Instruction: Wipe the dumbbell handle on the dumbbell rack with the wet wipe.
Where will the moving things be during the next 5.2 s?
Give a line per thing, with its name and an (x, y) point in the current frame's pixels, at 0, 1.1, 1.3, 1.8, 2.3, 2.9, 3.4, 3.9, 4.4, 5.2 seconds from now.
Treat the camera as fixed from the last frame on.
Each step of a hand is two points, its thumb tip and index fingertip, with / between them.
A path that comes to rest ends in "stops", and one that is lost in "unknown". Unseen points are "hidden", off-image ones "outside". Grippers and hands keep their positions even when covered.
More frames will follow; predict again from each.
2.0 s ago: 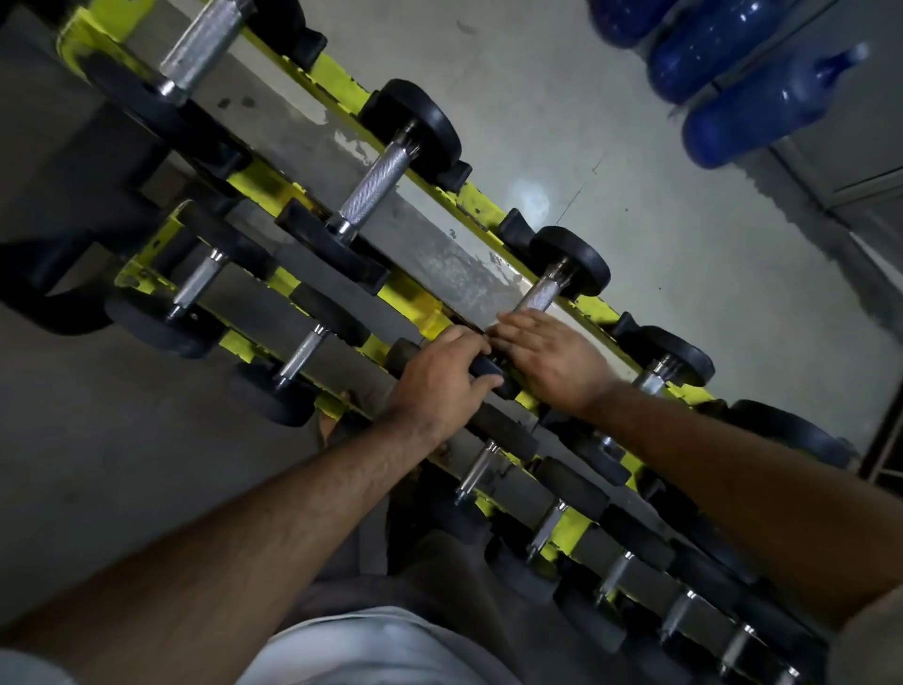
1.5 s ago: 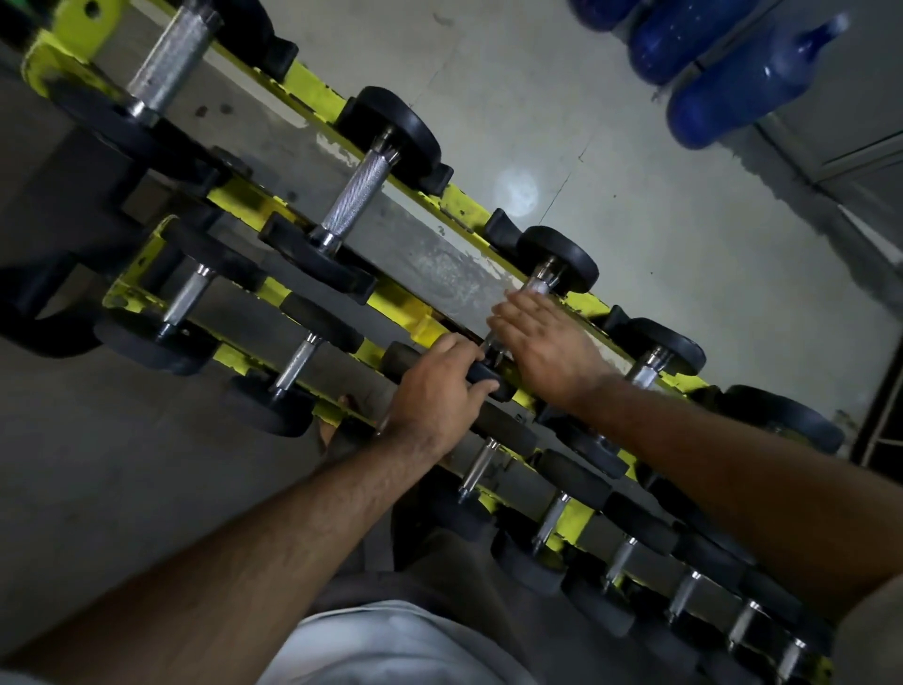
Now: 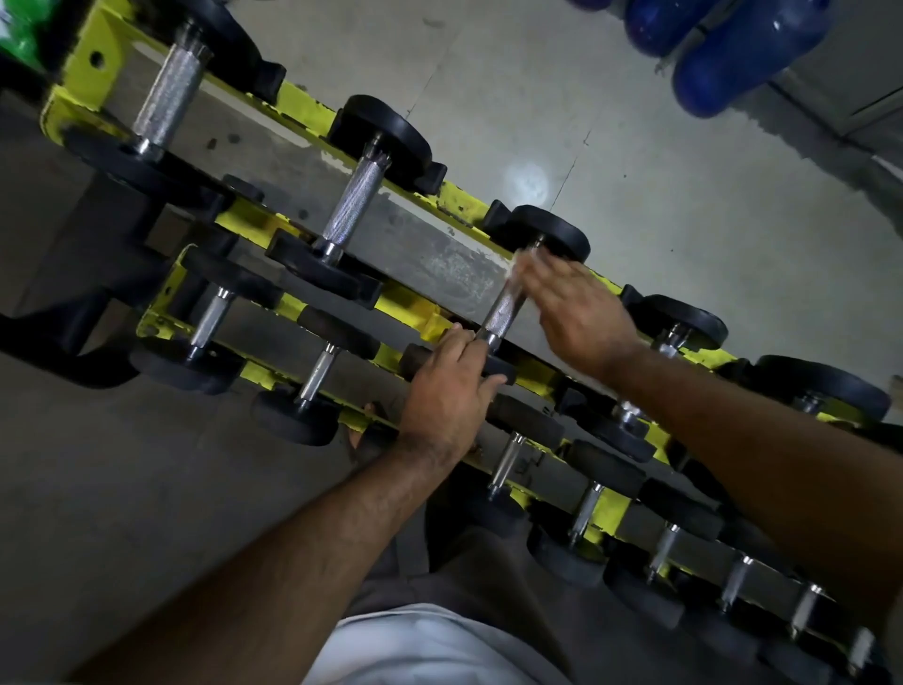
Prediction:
white wet wipe: (516, 263) (527, 336) (571, 364) (683, 423) (689, 420) (678, 366) (648, 352) (651, 350) (627, 389) (638, 382)
left hand: (504, 378)/(484, 342) (510, 376)/(495, 352) (555, 398)/(535, 374) (659, 480)/(646, 450) (678, 468)/(643, 435) (675, 457)/(628, 432) (669, 454)/(622, 426) (666, 452)/(624, 428) stops
right hand: (543, 310)/(519, 266) (540, 338)/(520, 326) (579, 364)/(568, 355) (690, 428)/(691, 413) (694, 420)/(696, 412) (698, 377)/(673, 357) (654, 391)/(648, 357) (674, 376)/(655, 347) (649, 417)/(625, 389) (661, 414)/(637, 388)

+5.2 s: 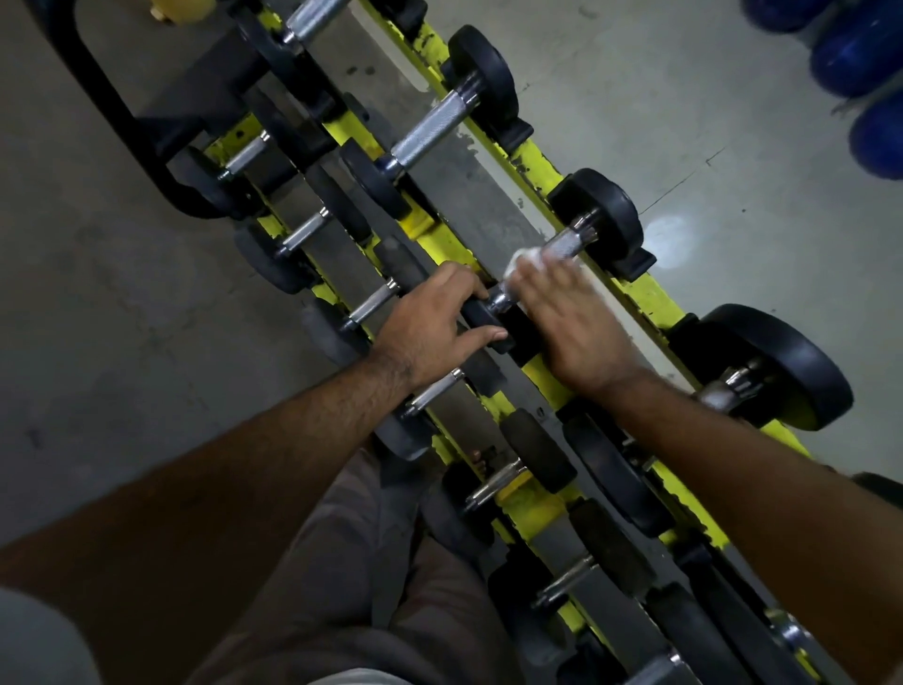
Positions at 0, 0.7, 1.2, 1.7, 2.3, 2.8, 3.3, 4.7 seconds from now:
white wet wipe: (523, 263) (561, 229) (548, 239) (554, 246) (542, 258) (533, 267) hidden hidden
right hand: (543, 317)/(520, 268) (539, 296)/(567, 231) (531, 282)/(553, 248) (545, 280)/(560, 254) (557, 296)/(550, 259) (539, 297)/(532, 281) (514, 317)/(504, 303) (532, 282)/(563, 246)

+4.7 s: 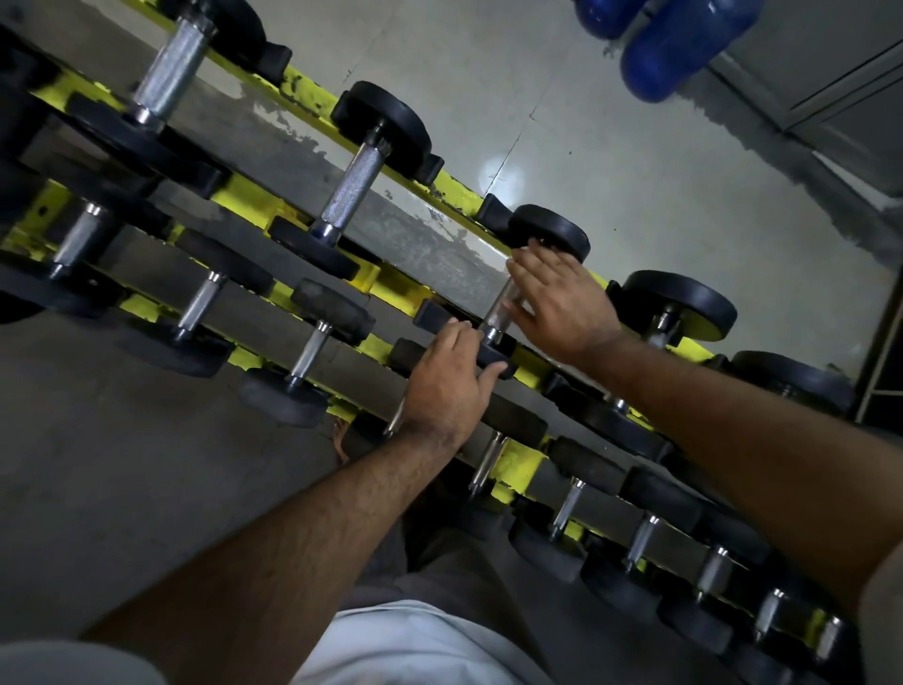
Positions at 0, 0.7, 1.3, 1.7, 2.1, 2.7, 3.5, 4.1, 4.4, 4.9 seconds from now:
white wet wipe: hidden (496, 293) (511, 293) (519, 307) (527, 301) (522, 263) (513, 259) (496, 285) stops
left hand: (504, 359)/(475, 328) (501, 359)/(474, 335) (481, 349)/(462, 323) (459, 359)/(457, 319) (457, 355)/(460, 329) (498, 365)/(482, 322) (499, 367)/(475, 332) stops
right hand: (503, 303)/(511, 261) (508, 332)/(487, 304) (510, 300)/(501, 277) (527, 306)/(524, 295) (527, 308)/(527, 286) (539, 270)/(522, 258) (527, 288)/(506, 265) (514, 308)/(490, 287) (513, 314)/(487, 291) (505, 329)/(485, 297)

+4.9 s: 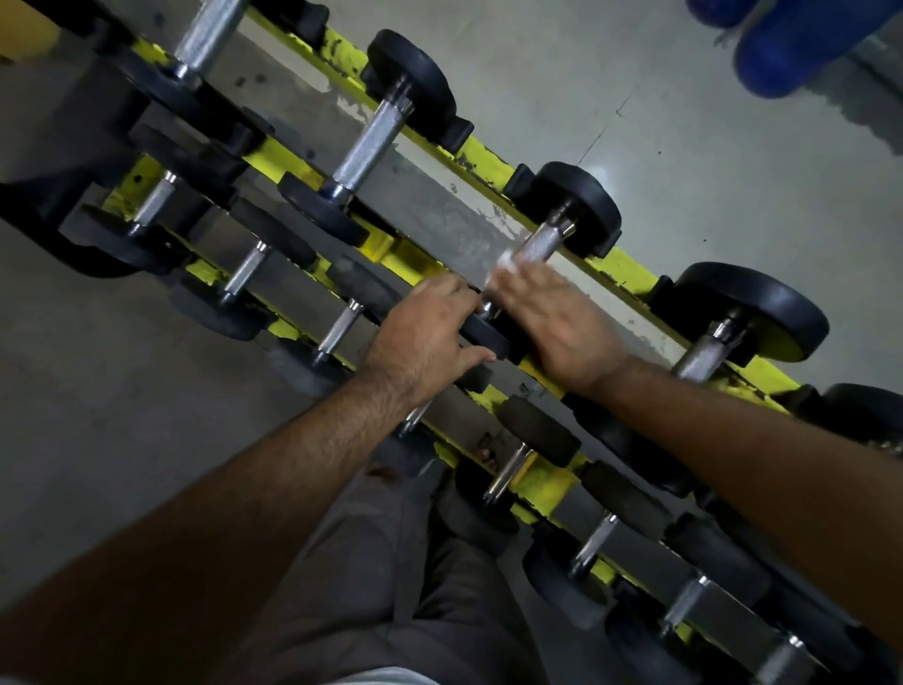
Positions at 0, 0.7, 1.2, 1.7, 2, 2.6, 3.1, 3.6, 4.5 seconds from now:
white wet wipe: (505, 264) (505, 267) (504, 278) (544, 231) (530, 245) (510, 264) (526, 244) (511, 256) (632, 370)
left hand: (500, 351)/(479, 307) (486, 336)/(468, 307) (499, 343)/(481, 312) (493, 350)/(478, 307) (490, 341)/(477, 306) (493, 345)/(483, 309) (483, 338)/(470, 306) (472, 325)/(464, 293) (547, 398)/(538, 376)
right hand: (519, 316)/(499, 277) (514, 311)/(502, 279) (513, 330)/(496, 299) (544, 290)/(529, 245) (527, 300)/(512, 256) (522, 322)/(501, 274) (537, 290)/(513, 263) (528, 283)/(508, 266) (653, 365)/(626, 355)

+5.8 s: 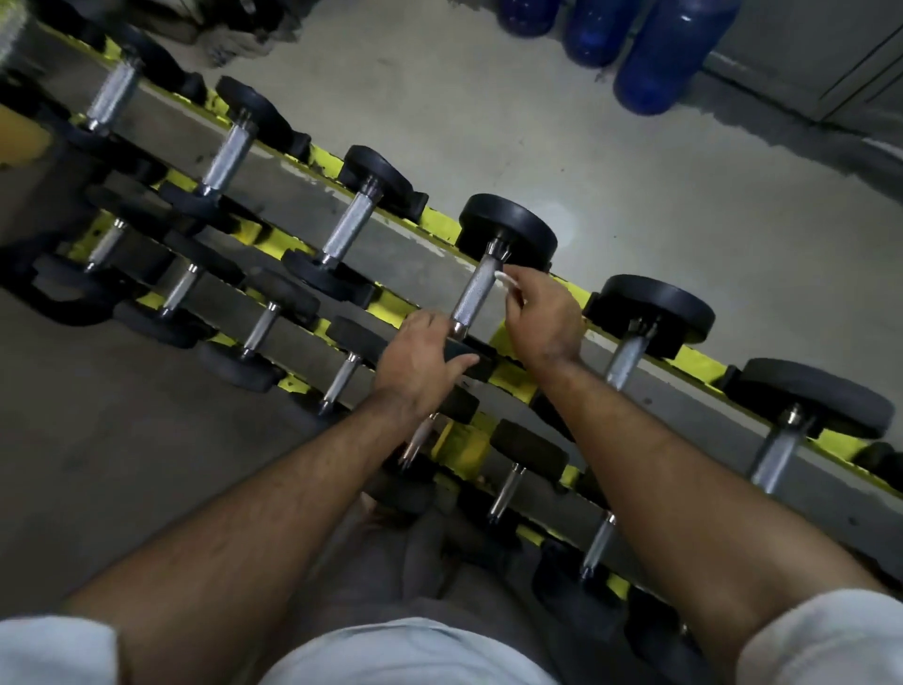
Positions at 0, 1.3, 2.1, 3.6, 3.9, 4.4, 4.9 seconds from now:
white wet wipe: (506, 280) (468, 274) (475, 269) (478, 271) (476, 268) (483, 253) hidden
left hand: (475, 352)/(450, 331) (469, 350)/(445, 329) (465, 351)/(443, 331) (480, 358)/(449, 339) (477, 360)/(451, 336) (452, 347)/(436, 323) (461, 346)/(439, 317)
right hand: (511, 286)/(503, 269) (479, 320)/(464, 278) (502, 296)/(473, 265) (491, 294)/(472, 274) (495, 295)/(478, 268) (496, 296)/(484, 257) (475, 283)/(477, 255)

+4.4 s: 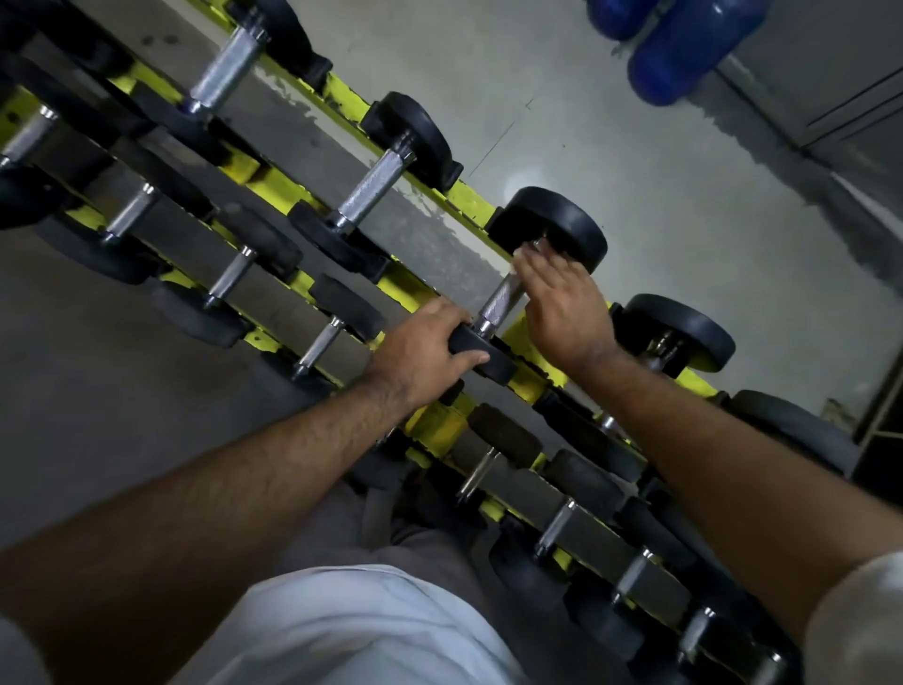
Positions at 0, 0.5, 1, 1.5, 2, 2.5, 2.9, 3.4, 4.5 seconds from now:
white wet wipe: (525, 250) hidden hidden hidden hidden hidden hidden (505, 277) hidden
right hand: (532, 300)/(523, 254) (515, 283)/(517, 250) (510, 287)/(510, 264) (507, 316)/(483, 300) (497, 336)/(472, 319) (510, 300)/(504, 251) (513, 296)/(506, 265) (508, 311)/(491, 289) (511, 295)/(494, 282)

